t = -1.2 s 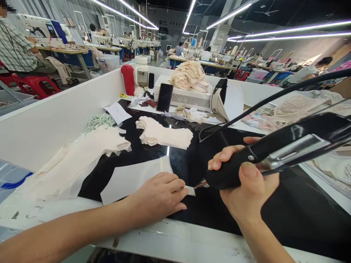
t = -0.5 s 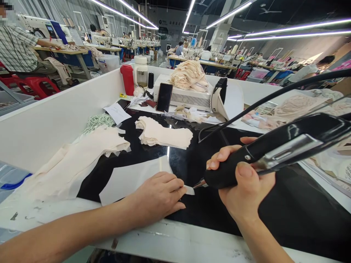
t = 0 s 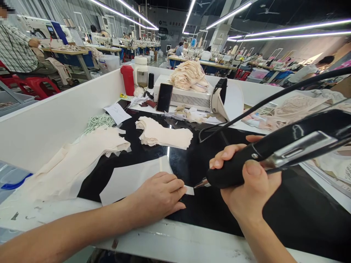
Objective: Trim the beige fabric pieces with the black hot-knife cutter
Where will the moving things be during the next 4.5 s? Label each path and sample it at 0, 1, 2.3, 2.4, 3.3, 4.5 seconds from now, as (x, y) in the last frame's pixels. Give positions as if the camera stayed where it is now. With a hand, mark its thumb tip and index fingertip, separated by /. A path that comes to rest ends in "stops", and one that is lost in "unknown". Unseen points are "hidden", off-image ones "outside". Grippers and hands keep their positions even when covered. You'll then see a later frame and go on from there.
black hot-knife cutter: (274, 148) (273, 157) (242, 148) (243, 149) (249, 158) (269, 142)
pale beige fabric piece with strap: (139, 180) (140, 181) (146, 181) (146, 181) (145, 181) (158, 182)
left hand: (185, 208)/(184, 193) (185, 204)/(184, 192) (184, 200)/(180, 194) (184, 199)/(180, 194) (183, 199)/(179, 195) (170, 172)/(169, 176)
right hand: (240, 154)/(247, 141) (237, 159)/(246, 147) (219, 149)/(230, 138) (217, 148)/(230, 138) (230, 160)/(238, 143) (238, 142)/(248, 136)

